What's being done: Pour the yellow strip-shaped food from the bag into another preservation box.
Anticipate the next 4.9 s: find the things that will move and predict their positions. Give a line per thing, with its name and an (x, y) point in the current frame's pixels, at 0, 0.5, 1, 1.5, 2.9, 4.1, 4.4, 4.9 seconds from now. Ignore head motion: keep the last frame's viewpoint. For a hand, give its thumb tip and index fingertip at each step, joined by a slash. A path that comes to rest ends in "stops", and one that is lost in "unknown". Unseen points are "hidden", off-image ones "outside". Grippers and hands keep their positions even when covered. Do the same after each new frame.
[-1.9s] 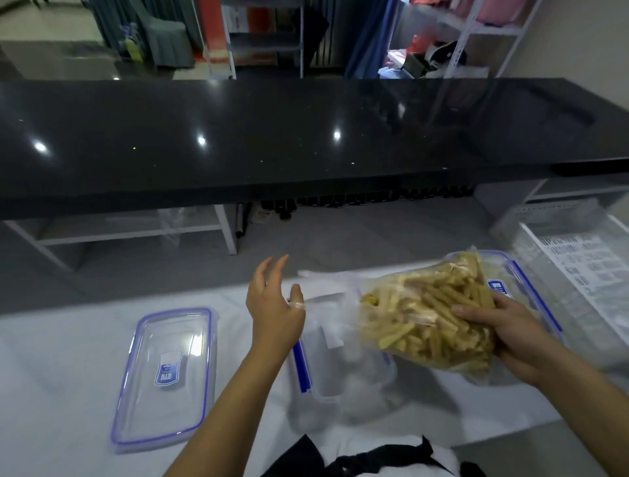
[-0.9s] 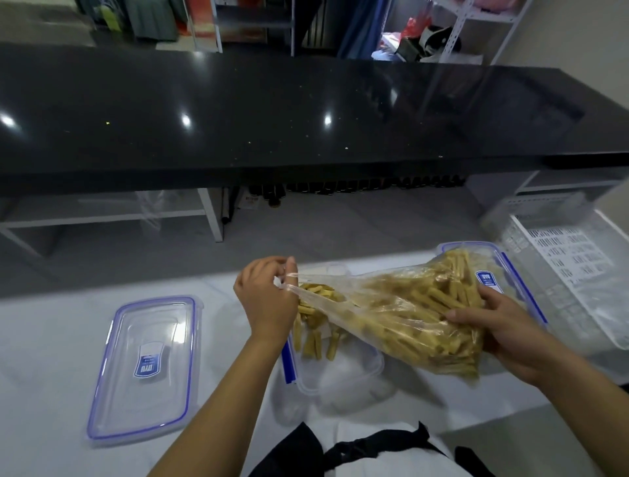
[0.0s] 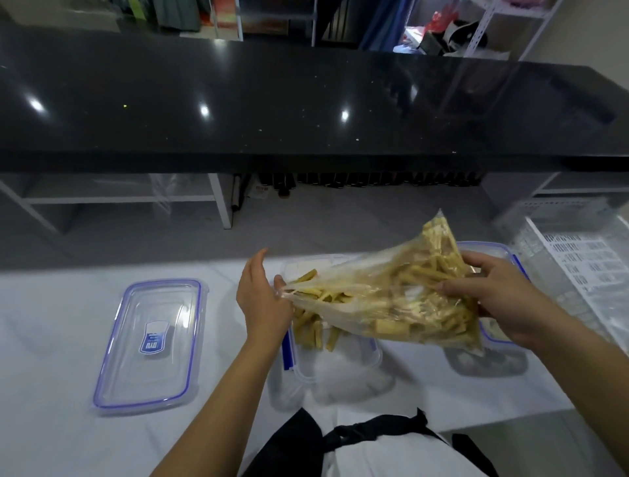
clear plastic food bag: (398, 293) (394, 294) (376, 299) (376, 299) (369, 291) (377, 294) stops
clear preservation box with blue latches: (330, 329) (330, 329) (330, 329) (330, 329) (330, 329) (326, 342) (328, 345) (337, 356)
left hand: (277, 273)/(266, 250) (271, 280)/(264, 254) (261, 291)/(266, 263) (261, 295)/(269, 266) (294, 294)/(286, 274) (267, 289)/(282, 273) (264, 293)/(279, 277) (276, 320)/(278, 289)
right hand: (438, 290)/(432, 261) (435, 286)/(432, 258) (413, 289)/(410, 267) (423, 274)/(417, 273) (427, 237)/(420, 225) (435, 283)/(457, 254) (413, 316)/(401, 335) (399, 293)/(389, 312)

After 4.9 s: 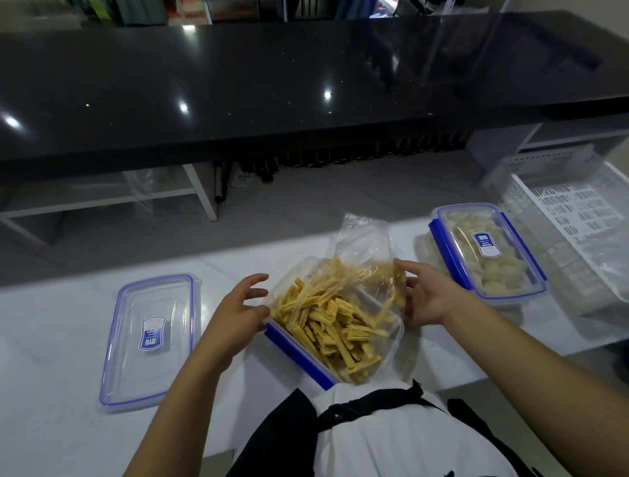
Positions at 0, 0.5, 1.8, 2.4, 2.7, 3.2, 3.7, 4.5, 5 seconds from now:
clear plastic food bag: (362, 264) (358, 256) (354, 265) (369, 259) (367, 255) (358, 258) (350, 250) (359, 235) (370, 233)
clear preservation box with blue latches: (332, 329) (342, 343) stops
left hand: (270, 303)/(269, 273) (354, 237)/(334, 232) (314, 240)/(321, 216) (343, 261)/(346, 243) (318, 252)/(327, 251) (306, 247)/(316, 244) (300, 257)/(307, 259) (315, 256)/(330, 258) (315, 248)/(330, 254)
right hand: (390, 263)/(383, 283) (381, 272)/(383, 282) (411, 268)/(411, 260) (394, 296)/(393, 287) (395, 290)/(392, 281) (375, 295)/(369, 280) (416, 305)/(405, 301) (408, 253)/(400, 252) (416, 248)/(404, 247)

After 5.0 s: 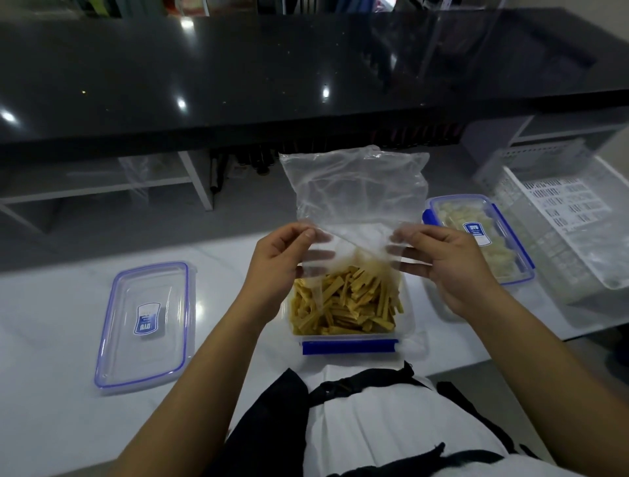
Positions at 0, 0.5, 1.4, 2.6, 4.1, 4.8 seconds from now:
clear plastic food bag: (357, 208) (352, 220) (343, 215) (356, 211) (360, 215) (375, 195)
left hand: (307, 232)/(322, 239) (306, 241)/(313, 238) (300, 296)/(300, 292) (289, 274)/(294, 278) (285, 272)/(287, 276) (328, 204)/(333, 199)
right hand: (405, 231)/(394, 232) (382, 263)/(396, 245) (321, 306)/(326, 303) (322, 295)/(332, 291) (372, 265)/(379, 232) (412, 228)/(405, 232)

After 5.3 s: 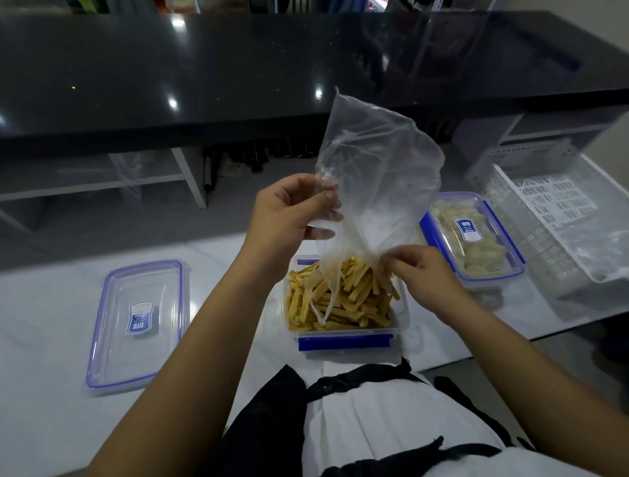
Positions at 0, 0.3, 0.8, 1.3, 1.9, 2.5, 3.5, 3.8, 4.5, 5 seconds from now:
clear plastic food bag: (376, 182) (373, 173) (359, 175) (344, 164) (335, 147) (348, 166) (342, 180) (372, 171) outside (600, 261)
left hand: (330, 194)/(334, 187) (324, 190)/(327, 182) (303, 190)/(304, 183) (284, 178)/(287, 170) (272, 167)/(275, 161) (294, 184)/(297, 175) (293, 198)/(294, 188) (313, 185)/(292, 160) (621, 208)/outside (612, 223)/(588, 198)
right hand: (382, 256)/(374, 259) (400, 238)/(391, 248) (402, 229)/(393, 243) (398, 227)/(389, 242) (393, 227)/(388, 222) (394, 241)/(393, 236) (397, 242)/(394, 231) (439, 211)/(441, 211) outside (621, 230)/(604, 206)

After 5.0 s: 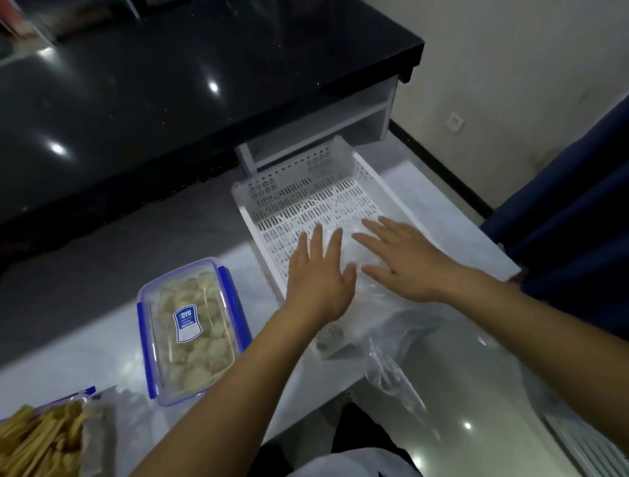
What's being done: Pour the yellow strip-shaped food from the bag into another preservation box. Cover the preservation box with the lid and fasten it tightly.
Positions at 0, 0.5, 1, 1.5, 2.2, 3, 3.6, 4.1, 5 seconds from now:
clear plastic food bag: (378, 290) (364, 297) (305, 268) stops
clear preservation box with blue latches: (47, 441) (47, 441) (47, 441) (47, 441) (47, 441) (47, 441) (47, 441) (42, 466) (99, 406)
clear lid with blue rim: outside outside outside outside outside outside outside (14, 428) (47, 473)
left hand: (352, 262)/(335, 229) (334, 275)/(310, 231) outside outside outside outside outside outside outside
right hand: (363, 267)/(356, 232) (346, 269)/(341, 231) outside outside outside outside outside outside outside/(39, 417)

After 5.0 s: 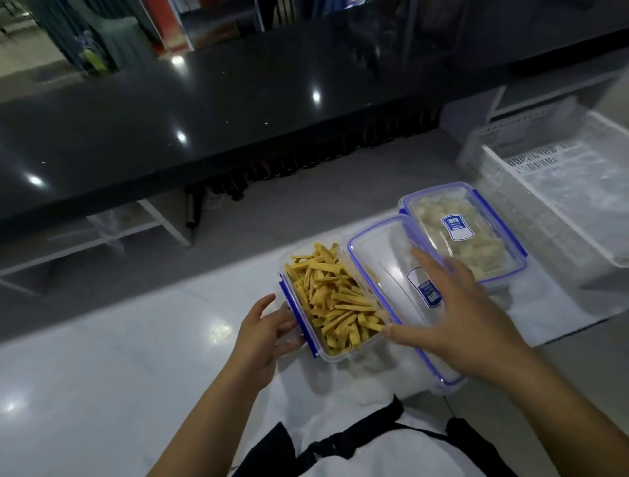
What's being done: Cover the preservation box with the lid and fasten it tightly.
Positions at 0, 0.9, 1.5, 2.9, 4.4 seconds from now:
clear preservation box with blue latches: (331, 303) (345, 297) (334, 297) (321, 290) (310, 271)
clear lid with blue rim: (415, 295) (386, 308) (376, 304) (337, 253) (435, 290)
left hand: (292, 313)/(280, 296) (318, 323)/(315, 312) (304, 318)/(299, 307) (289, 314)/(286, 302) (278, 302)/(270, 291)
right hand: (384, 337)/(415, 247) (374, 355)/(378, 271) (356, 346)/(363, 267) (314, 279)/(340, 222) (411, 337)/(406, 257)

